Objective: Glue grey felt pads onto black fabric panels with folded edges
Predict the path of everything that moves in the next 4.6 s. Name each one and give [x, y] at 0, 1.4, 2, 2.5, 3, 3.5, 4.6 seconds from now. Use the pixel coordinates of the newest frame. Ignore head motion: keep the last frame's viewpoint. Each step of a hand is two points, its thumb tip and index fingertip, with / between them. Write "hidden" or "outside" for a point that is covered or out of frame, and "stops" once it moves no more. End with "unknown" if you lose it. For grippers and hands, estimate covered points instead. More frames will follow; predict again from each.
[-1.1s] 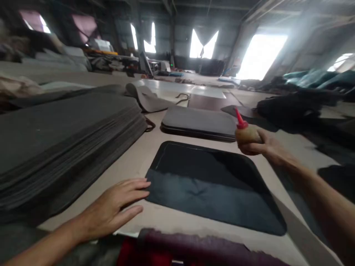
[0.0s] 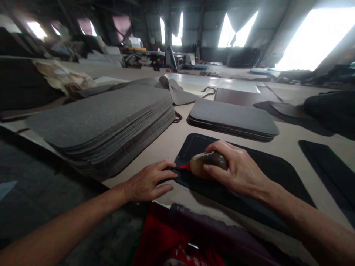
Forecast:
glue bottle with red nozzle: [204, 164] [193, 160] [192, 158] [195, 157] [193, 158] [190, 157] [194, 158]
right hand: [209, 165]/[206, 156] [196, 157]/[197, 155] [195, 156]/[196, 153] [200, 156]/[200, 153] [198, 156]/[198, 153] [196, 155]/[194, 152] [201, 156]/[197, 154]

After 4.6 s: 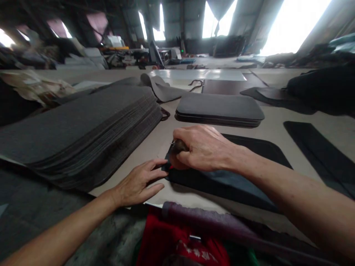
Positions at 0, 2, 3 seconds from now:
glue bottle with red nozzle: [178, 154] outside [216, 160]
right hand: [184, 152]/[181, 149] outside [224, 158]/[218, 152]

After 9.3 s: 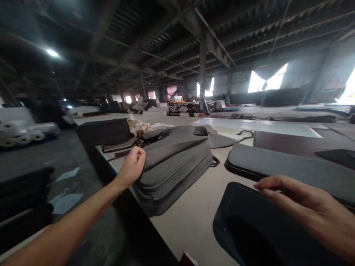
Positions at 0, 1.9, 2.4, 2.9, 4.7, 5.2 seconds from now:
grey felt pad: [166, 146] [264, 202] [300, 251] [297, 250] outside [314, 263]

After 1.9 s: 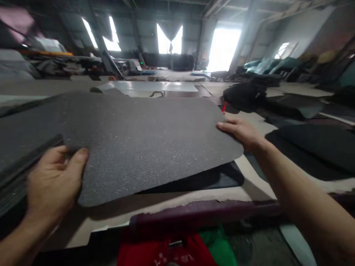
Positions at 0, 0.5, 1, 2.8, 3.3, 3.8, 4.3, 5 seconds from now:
grey felt pad: [153, 144] [177, 161] [177, 161] [189, 164] [182, 163] stops
right hand: [216, 125]/[216, 127] [226, 151]/[230, 156] [224, 152]/[233, 158] unknown

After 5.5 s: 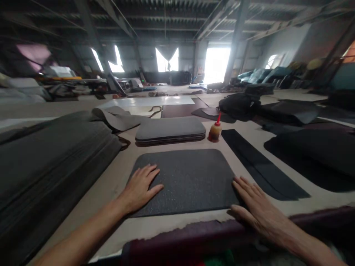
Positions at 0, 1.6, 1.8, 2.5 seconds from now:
black fabric panel with folded edge: hidden [162, 137] [161, 105] hidden
grey felt pad: [182, 180] hidden hidden [171, 125]
left hand: [162, 186]/[160, 171] [109, 117]/[113, 121] [106, 83]/[109, 89] [143, 135]/[149, 133]
right hand: [231, 205]/[229, 181] [208, 107]/[211, 113] [207, 83]/[208, 88] [199, 130]/[198, 131]

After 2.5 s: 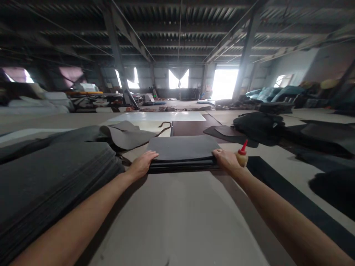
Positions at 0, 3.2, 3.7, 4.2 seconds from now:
grey felt pad: [183, 148] [175, 146] stops
black fabric panel: [339, 185] outside outside outside
right hand: [217, 156]/[215, 157] outside outside outside

